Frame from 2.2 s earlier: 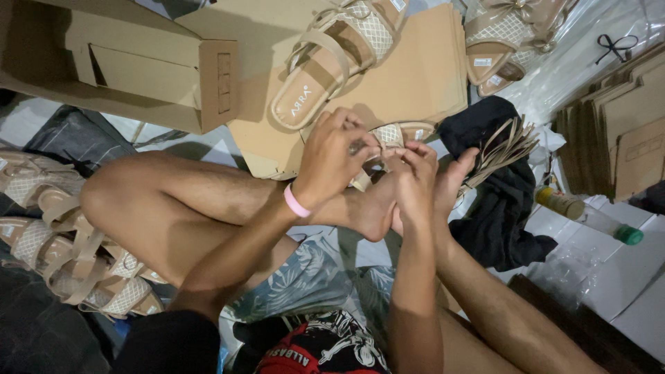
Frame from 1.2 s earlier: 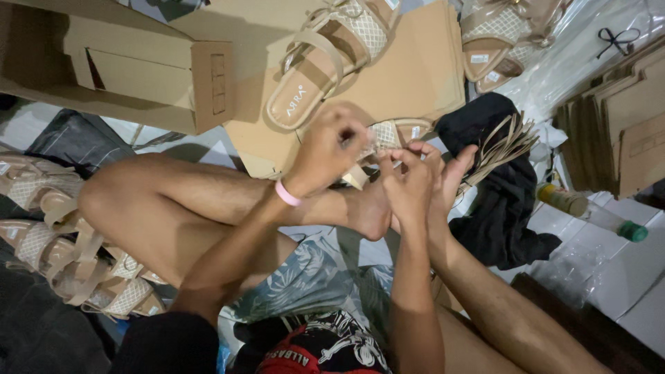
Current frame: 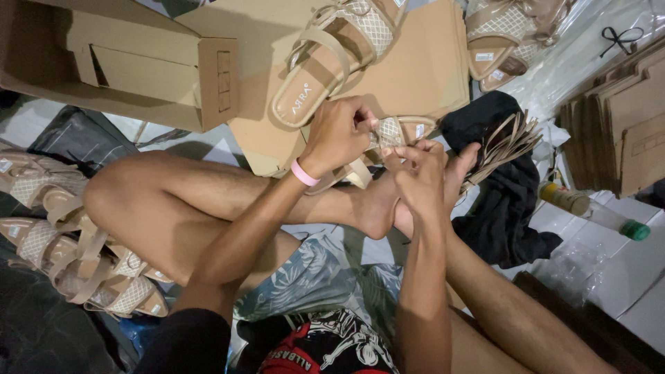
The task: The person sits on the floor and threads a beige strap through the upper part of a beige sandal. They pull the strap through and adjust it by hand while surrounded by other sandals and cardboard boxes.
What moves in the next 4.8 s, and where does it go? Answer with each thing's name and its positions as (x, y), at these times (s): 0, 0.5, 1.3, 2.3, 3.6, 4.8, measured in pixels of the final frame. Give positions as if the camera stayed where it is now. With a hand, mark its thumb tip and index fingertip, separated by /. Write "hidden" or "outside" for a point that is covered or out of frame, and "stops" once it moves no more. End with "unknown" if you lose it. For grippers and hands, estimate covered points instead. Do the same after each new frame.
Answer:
left hand: (373, 120)/(374, 117) (382, 124)/(379, 122) (379, 122)/(373, 120) (380, 124)/(377, 121) (354, 139)/(359, 128) (357, 142)/(355, 129)
right hand: (447, 135)/(418, 143) (381, 147)/(394, 144) (381, 153)/(390, 153) (385, 153)/(393, 140) (377, 144)/(383, 135) (380, 154)/(388, 137)

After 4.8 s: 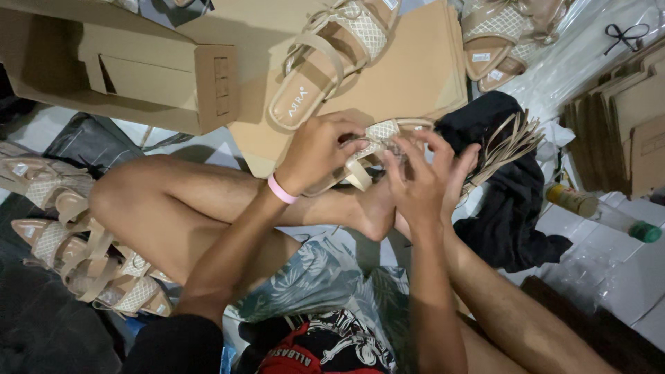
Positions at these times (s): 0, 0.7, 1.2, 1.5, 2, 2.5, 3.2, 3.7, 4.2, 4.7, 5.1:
thin beige strap: (374, 142) (382, 142) (389, 141) (390, 139) (391, 137) (371, 139) (372, 139) (383, 144) (379, 142) (378, 136) (376, 136)
left hand: (363, 146)/(361, 133) (364, 145)/(359, 120) (376, 144)/(381, 135) (374, 146)/(382, 137) (376, 148)/(382, 131) (362, 144)/(363, 127) (358, 149)/(362, 143) (382, 131)/(368, 128) (373, 135)/(371, 127) (367, 141)/(376, 131) (372, 134)/(375, 123)
right hand: (386, 158)/(394, 141) (406, 141)/(405, 129) (403, 143)/(397, 132) (404, 141)/(400, 136) (405, 133)/(404, 124) (383, 149)/(383, 134) (379, 137)/(388, 128) (391, 161)/(399, 155) (382, 153)/(392, 147) (377, 148)/(387, 132) (376, 144)/(384, 132)

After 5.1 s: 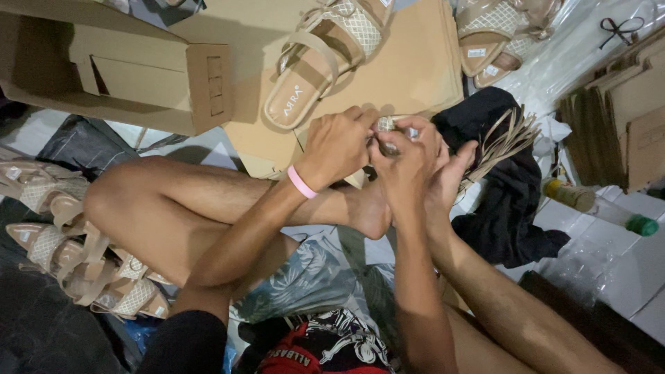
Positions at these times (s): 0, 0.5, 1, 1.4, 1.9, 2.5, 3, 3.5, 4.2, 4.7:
thin beige strap: (373, 136) (366, 140) (367, 136) (369, 132) (378, 137) (375, 137) (376, 140) (385, 128) (382, 131) (377, 129)
left hand: (369, 134)/(372, 123) (370, 131)/(373, 125) (372, 119)/(377, 115) (368, 127)/(368, 108) (380, 123)/(368, 120) (378, 124)/(372, 121) (375, 122)/(372, 121) (365, 144)/(376, 127) (367, 145)/(375, 134) (356, 139)/(357, 121)
right hand: (373, 143)/(381, 132) (364, 157)/(367, 145) (369, 152)/(370, 140) (370, 149)/(370, 138) (384, 154)/(394, 142) (384, 149)/(394, 145) (382, 156)/(392, 152) (402, 135)/(400, 121) (395, 125)/(396, 116) (405, 124)/(401, 107)

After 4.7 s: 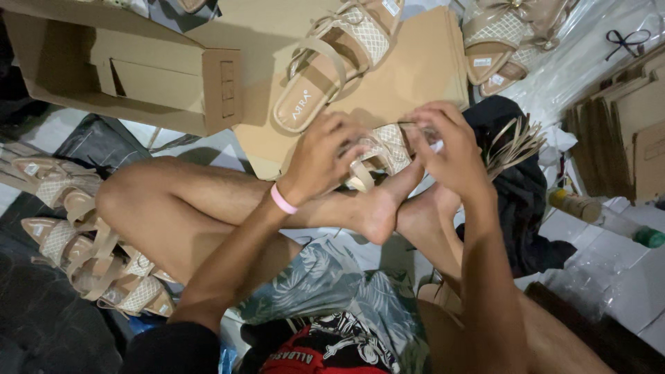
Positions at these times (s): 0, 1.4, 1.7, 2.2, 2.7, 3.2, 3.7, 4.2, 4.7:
left hand: (366, 149)/(367, 133) (369, 156)/(390, 137) (378, 160)/(383, 152) (372, 152)/(369, 141) (369, 148)/(361, 145) (370, 148)/(362, 130) (366, 160)/(369, 148) (356, 157)/(355, 140) (355, 131)/(355, 111)
right hand: (412, 136)/(409, 121) (398, 138)/(407, 118) (394, 137)/(412, 128) (419, 136)/(419, 123) (392, 156)/(392, 147) (402, 148)/(407, 140) (412, 148)/(392, 132) (413, 141)/(389, 129) (439, 127)/(440, 115)

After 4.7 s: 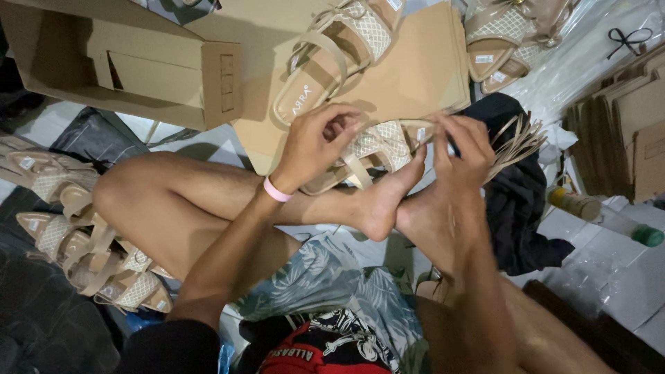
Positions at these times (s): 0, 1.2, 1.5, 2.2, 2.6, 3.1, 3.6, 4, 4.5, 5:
left hand: (357, 130)/(357, 111) (372, 145)/(372, 116) (375, 139)/(376, 113) (375, 136)/(371, 124) (380, 150)/(384, 126) (373, 145)/(382, 136) (369, 159)/(383, 141) (370, 153)/(387, 136) (368, 134)/(356, 113) (382, 127)/(373, 124)
right hand: (438, 127)/(439, 116) (400, 151)/(401, 153) (397, 149)/(401, 146) (406, 150)/(409, 141) (392, 151)/(399, 144) (406, 144)/(403, 133) (402, 138)/(396, 126) (404, 135)/(403, 123) (393, 143)/(401, 143) (391, 146)/(396, 140)

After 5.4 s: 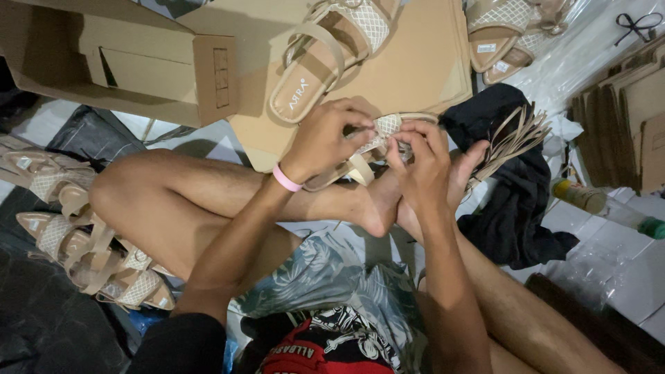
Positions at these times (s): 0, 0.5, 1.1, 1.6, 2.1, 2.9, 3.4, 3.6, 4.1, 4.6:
left hand: (372, 134)/(373, 125) (378, 136)/(373, 129) (368, 124)/(370, 119) (369, 132)/(372, 124) (367, 135)/(360, 130) (361, 142)/(368, 125) (375, 132)/(375, 123) (375, 130)/(376, 118) (372, 131)/(371, 114) (374, 137)/(369, 129)
right hand: (390, 145)/(397, 137) (391, 144)/(397, 139) (391, 146)/(398, 140) (388, 149)/(396, 141) (390, 145)/(396, 139) (398, 145)/(403, 138) (403, 141)/(405, 136) (407, 143)/(408, 140) (421, 138)/(414, 141) (380, 141)/(384, 126)

